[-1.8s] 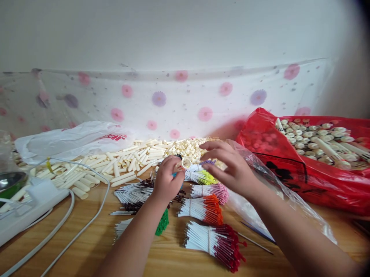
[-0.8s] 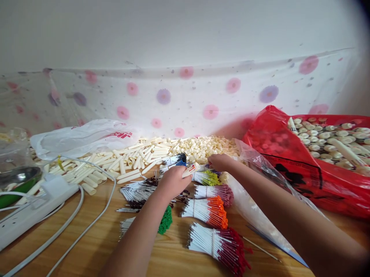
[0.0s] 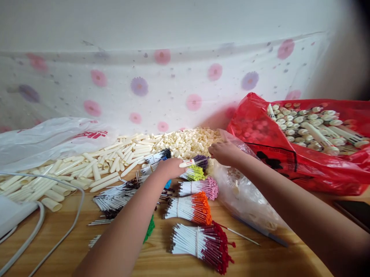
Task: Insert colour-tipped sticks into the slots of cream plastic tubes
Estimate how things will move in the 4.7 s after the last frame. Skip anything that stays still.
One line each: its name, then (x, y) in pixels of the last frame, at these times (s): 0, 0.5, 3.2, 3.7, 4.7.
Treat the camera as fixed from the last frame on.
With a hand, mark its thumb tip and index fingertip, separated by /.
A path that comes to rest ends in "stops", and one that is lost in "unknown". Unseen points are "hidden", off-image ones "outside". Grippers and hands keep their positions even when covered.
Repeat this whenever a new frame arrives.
cream slotted plastic tube: (187, 163) (185, 149) (165, 162) (174, 169) (173, 164)
purple-tipped white stick: hidden hidden (171, 180) (188, 184) hidden
left hand: (187, 170)/(183, 170) (183, 160)/(178, 160) (181, 153)/(174, 156) (192, 169)/(182, 161) (189, 165)/(180, 161)
right hand: (213, 155)/(213, 154) (188, 154)/(190, 157) unknown

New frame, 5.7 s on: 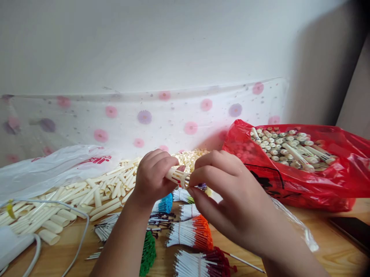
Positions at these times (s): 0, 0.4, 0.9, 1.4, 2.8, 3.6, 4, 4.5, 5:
purple-tipped white stick: (197, 186) (191, 185) (193, 183) (194, 180) (188, 199) (186, 187) (184, 183) (180, 185) hidden
left hand: (182, 169)/(178, 170) (183, 169)/(177, 172) (180, 169)/(177, 175) (184, 172)/(179, 178) (177, 171)/(175, 174) (178, 169)/(175, 174) (180, 171)/(176, 176) stops
right hand: (193, 186)/(193, 189) (183, 191)/(190, 190) (192, 191)/(187, 191) (193, 194)/(187, 195) (194, 201)/(185, 201) (194, 195)/(189, 197) (197, 193)/(190, 199) (200, 192)/(183, 201) (194, 190)/(180, 191)

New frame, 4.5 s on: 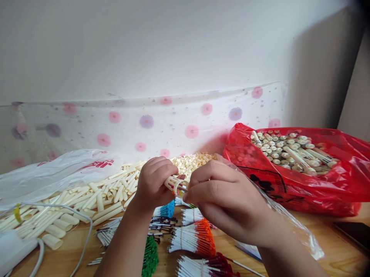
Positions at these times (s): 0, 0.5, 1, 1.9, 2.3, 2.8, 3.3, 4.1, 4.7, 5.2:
cream slotted plastic tube: (176, 186) (176, 185) (176, 185) (178, 180) (180, 164) (153, 156) (156, 183) (165, 181) (189, 208) (186, 206)
dark-tipped white stick: hidden hidden hidden hidden hidden hidden hidden (182, 179) (199, 210) (198, 213)
left hand: (182, 176)/(177, 180) (185, 178)/(176, 182) (182, 177)/(177, 181) (187, 180)/(178, 180) (186, 167)/(182, 166) (167, 162)/(166, 157) (154, 189)/(157, 185) (167, 186)/(165, 185) (193, 217)/(188, 217) unknown
right hand: (200, 196)/(185, 204) (195, 193)/(182, 194) (192, 196)/(184, 194) (195, 186)/(186, 191) (197, 167)/(192, 162) (180, 173)/(179, 171) (167, 181)/(168, 178) (191, 174)/(193, 173) (206, 208)/(203, 211) (208, 215)/(204, 212)

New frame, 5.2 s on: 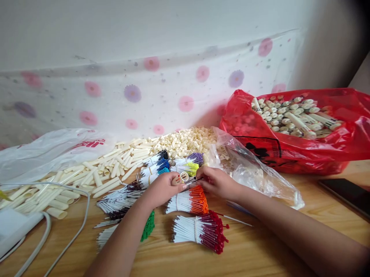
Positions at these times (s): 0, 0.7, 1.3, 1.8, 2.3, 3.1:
cream slotted plastic tube: (179, 176) (173, 175) (125, 164) (129, 166) (134, 166) (160, 172)
dark-tipped white stick: (191, 182) (184, 182) hidden hidden hidden hidden
dark-tipped white stick: hidden hidden hidden (159, 157) (158, 157) (175, 175)
right hand: (201, 183)/(197, 180) (193, 180)/(188, 170) (162, 152)/(162, 151) (164, 153)/(164, 151) (161, 155)/(160, 153) (174, 172)/(175, 174)

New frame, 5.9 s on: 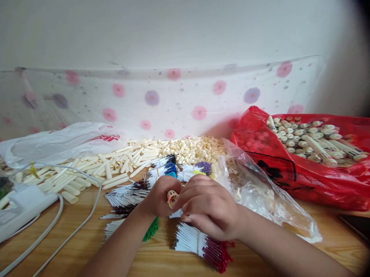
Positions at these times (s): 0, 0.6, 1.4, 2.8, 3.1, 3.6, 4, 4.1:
cream slotted plastic tube: (172, 199) (172, 194) (172, 198) (175, 194) (166, 170) (161, 175) stops
left hand: (188, 202)/(176, 200) (185, 198)/(171, 198) (185, 199)/(172, 198) (181, 195)/(170, 194) (165, 172)/(163, 174) (160, 179)/(158, 177) stops
right hand: (186, 218)/(182, 219) (180, 215)/(177, 212) (180, 210)/(175, 204) (181, 203)/(175, 202) (178, 165)/(176, 165) (170, 169)/(171, 165) (184, 164)/(186, 163) (187, 163)/(190, 164)

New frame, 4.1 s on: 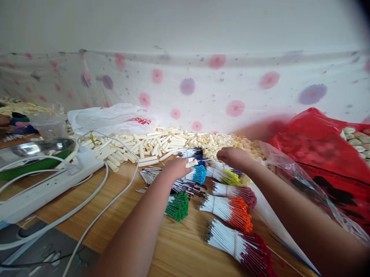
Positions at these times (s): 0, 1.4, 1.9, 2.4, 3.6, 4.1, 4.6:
cream slotted plastic tube: (191, 163) hidden hidden hidden (216, 196) (213, 192) (207, 175)
blue-tipped white stick: (209, 160) (311, 193) hidden hidden (240, 195) (232, 188) (223, 173)

